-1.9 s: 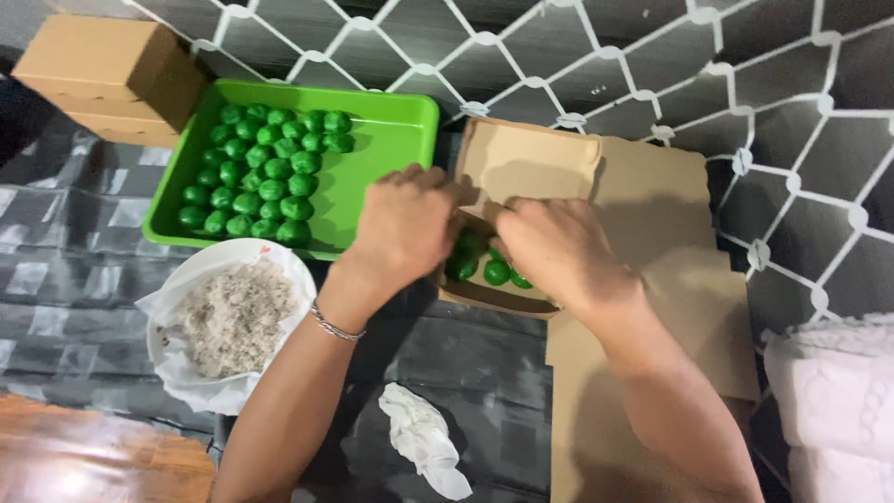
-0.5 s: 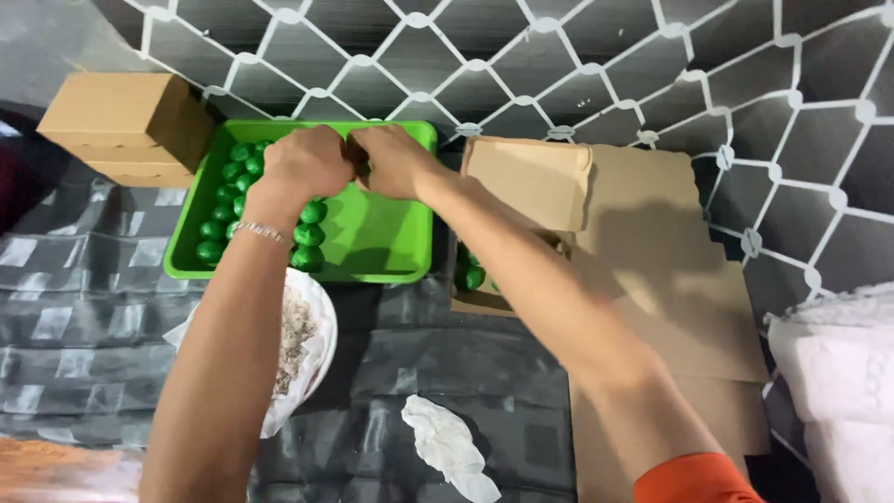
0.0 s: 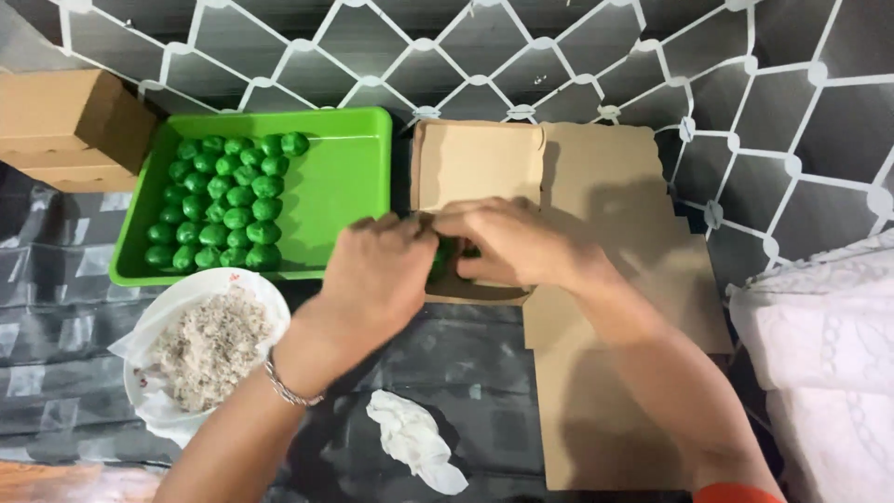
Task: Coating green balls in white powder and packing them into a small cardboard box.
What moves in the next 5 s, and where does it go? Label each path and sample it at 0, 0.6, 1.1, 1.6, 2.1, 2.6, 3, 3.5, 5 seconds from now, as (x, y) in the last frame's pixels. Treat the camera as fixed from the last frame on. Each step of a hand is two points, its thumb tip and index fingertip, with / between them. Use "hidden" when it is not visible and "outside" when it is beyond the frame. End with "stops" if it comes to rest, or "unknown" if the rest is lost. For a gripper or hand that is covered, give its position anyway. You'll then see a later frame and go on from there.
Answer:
glossy green ball: (293, 144) (293, 144) (293, 144) (293, 144) (293, 144) (293, 144) (292, 147) (290, 152) (476, 243)
left hand: (405, 254)/(425, 250) (416, 290)/(414, 312) (394, 317)/(422, 309) (430, 286)/(427, 281) (385, 211)/(376, 202) (341, 197)/(340, 197) (295, 180)/(284, 184) (283, 169)/(266, 163) (447, 255)/(445, 262)
right hand: (457, 264)/(439, 249) (462, 295)/(433, 283) (459, 280)/(435, 267) (462, 252)/(455, 245) (445, 248)/(450, 253) (310, 142)/(293, 141) (299, 157)/(283, 140) (301, 169)/(272, 158) (487, 298)/(490, 282)

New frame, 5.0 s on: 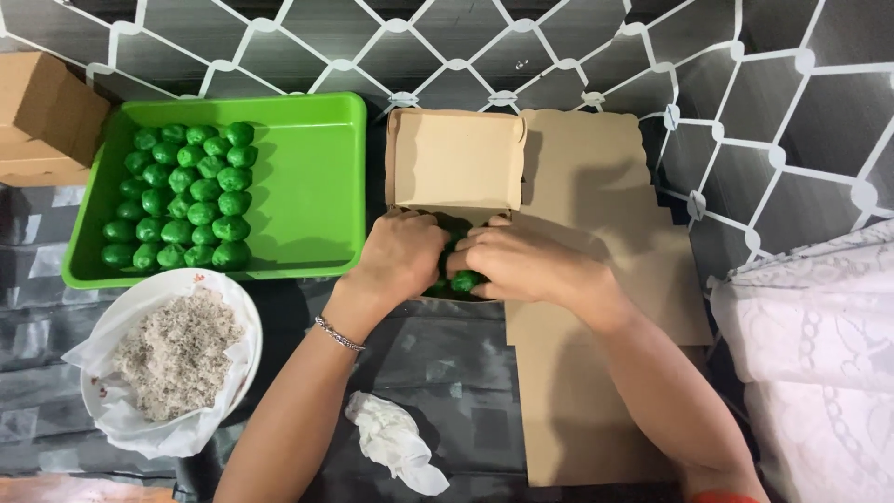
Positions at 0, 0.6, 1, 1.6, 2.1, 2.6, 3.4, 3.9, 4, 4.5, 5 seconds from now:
left hand: (426, 252)/(424, 259) (422, 246)/(421, 262) (423, 251)/(424, 264) (432, 224)/(447, 221) (429, 230)/(435, 247) (419, 232)/(433, 235) (407, 224)/(416, 226) (405, 225)/(417, 227) (406, 226)/(418, 226) (404, 226)/(414, 226) (398, 257)/(402, 253)
right hand: (467, 299)/(471, 281) (484, 258)/(482, 254) (480, 272)/(487, 256) (493, 251)/(496, 239) (488, 245)/(496, 249) (497, 239)/(504, 252) (479, 247)/(473, 252) (499, 241)/(497, 250) (504, 238)/(505, 249) (508, 239)/(503, 246) (496, 267)/(488, 257)

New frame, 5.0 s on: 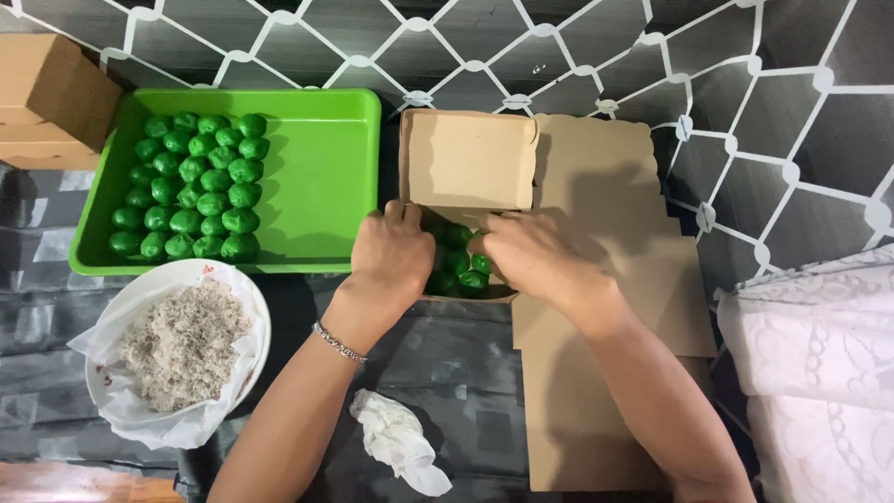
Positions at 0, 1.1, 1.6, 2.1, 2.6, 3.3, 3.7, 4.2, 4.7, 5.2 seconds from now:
pinch of white coconut powder: hidden hidden hidden hidden hidden hidden hidden (204, 327) (327, 248) (428, 233)
left hand: (409, 256)/(412, 252) (407, 252)/(415, 247) (385, 255)/(399, 231) (411, 256)/(414, 239) (279, 342)/(265, 332) (244, 391)/(232, 399) (243, 380)/(234, 405) (247, 377)/(239, 394) (341, 352)/(326, 336) (411, 298)/(412, 292)
right hand: (506, 270)/(499, 259) (506, 263)/(502, 250) (503, 257)/(517, 260) (490, 256)/(500, 257) (360, 290)/(345, 280) (233, 350)/(216, 348) (235, 340)/(236, 345) (248, 318)/(239, 333) (323, 257)/(318, 245) (434, 232)/(427, 242)

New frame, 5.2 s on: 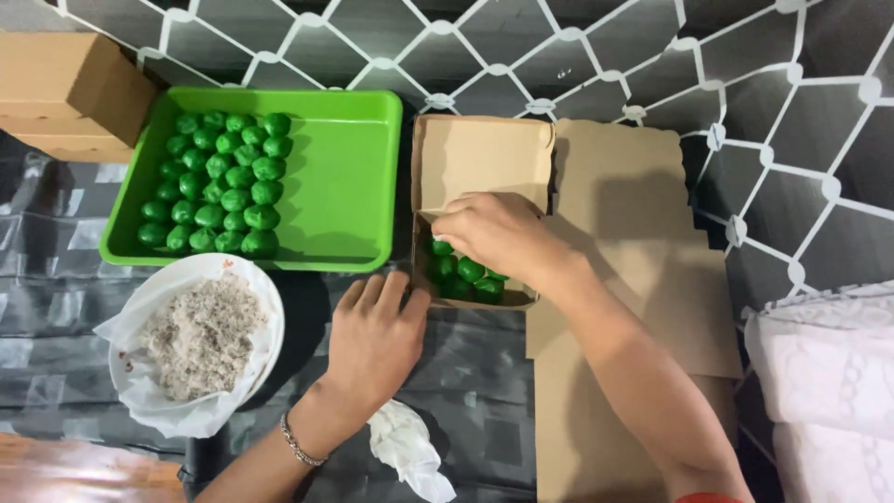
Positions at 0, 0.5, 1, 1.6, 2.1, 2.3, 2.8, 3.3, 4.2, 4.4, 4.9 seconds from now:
left hand: (418, 301)/(420, 295) (419, 299)/(419, 295) (416, 300)/(417, 294) (415, 300)/(417, 293) (414, 302)/(416, 295) (415, 301)/(417, 295) (418, 302)/(417, 294) (315, 294)/(312, 307) (295, 368)/(299, 357) (296, 367)/(293, 361) (280, 374)/(282, 372)
right hand: (444, 235)/(437, 245) (457, 234)/(445, 243) (455, 235)/(441, 244) (451, 235)/(445, 247) (459, 235)/(451, 247) (455, 234)/(450, 247) (454, 226)/(434, 233) (360, 257)/(341, 253) (240, 302)/(254, 322) (246, 305)/(249, 326) (235, 309)/(244, 323)

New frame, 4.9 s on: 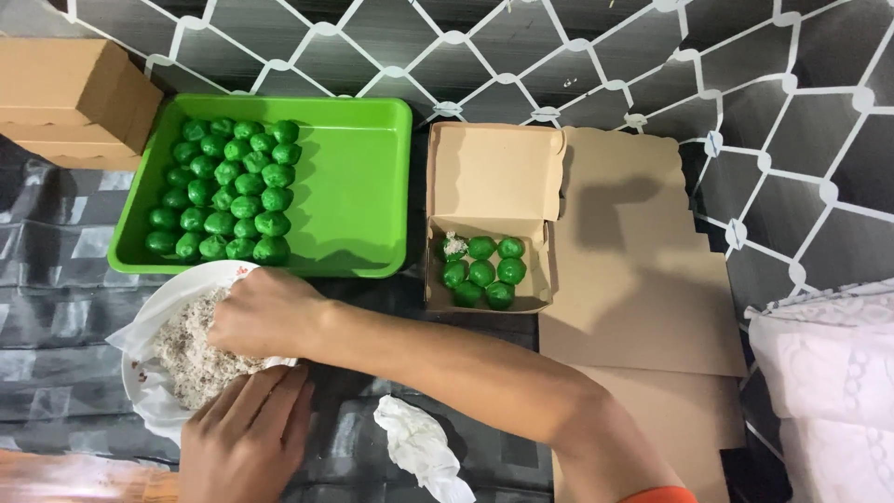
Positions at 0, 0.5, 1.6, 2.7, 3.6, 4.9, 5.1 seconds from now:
pinch of white coconut powder: hidden (216, 306) (259, 299) (476, 248) stops
left hand: (301, 378)/(303, 376) (316, 381)/(312, 378) (353, 374)/(347, 368) (437, 308)/(436, 284) (435, 315)/(434, 285) stops
right hand: (246, 315)/(256, 329) (245, 301)/(259, 319) (263, 303)/(250, 303) (509, 244)/(505, 253) (536, 240)/(516, 259) (510, 237)/(515, 257) (528, 245)/(519, 261)

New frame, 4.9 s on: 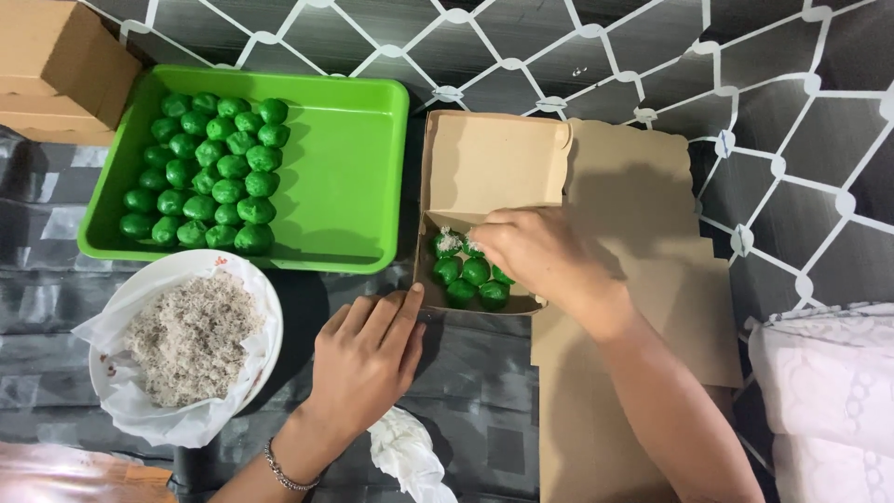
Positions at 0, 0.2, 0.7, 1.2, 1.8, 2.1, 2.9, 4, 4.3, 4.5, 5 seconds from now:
pinch of white coconut powder: hidden hidden hidden hidden hidden hidden (183, 313) (512, 242) stops
left hand: (420, 320)/(420, 289) (421, 321)/(421, 289) (420, 322)/(420, 299) (318, 341)/(309, 331) (228, 349)/(229, 352) (221, 351)/(224, 350) (221, 345)/(219, 353) (434, 311)/(427, 284) stops
right hand: (505, 237)/(510, 259) (524, 246)/(513, 263) (502, 236)/(487, 243) (352, 269)/(319, 270) (211, 304)/(222, 314) (208, 300)/(221, 310) (217, 315)/(220, 320) (547, 255)/(556, 259) (553, 256)/(543, 262) (568, 256)/(548, 264) (563, 255)/(552, 262)

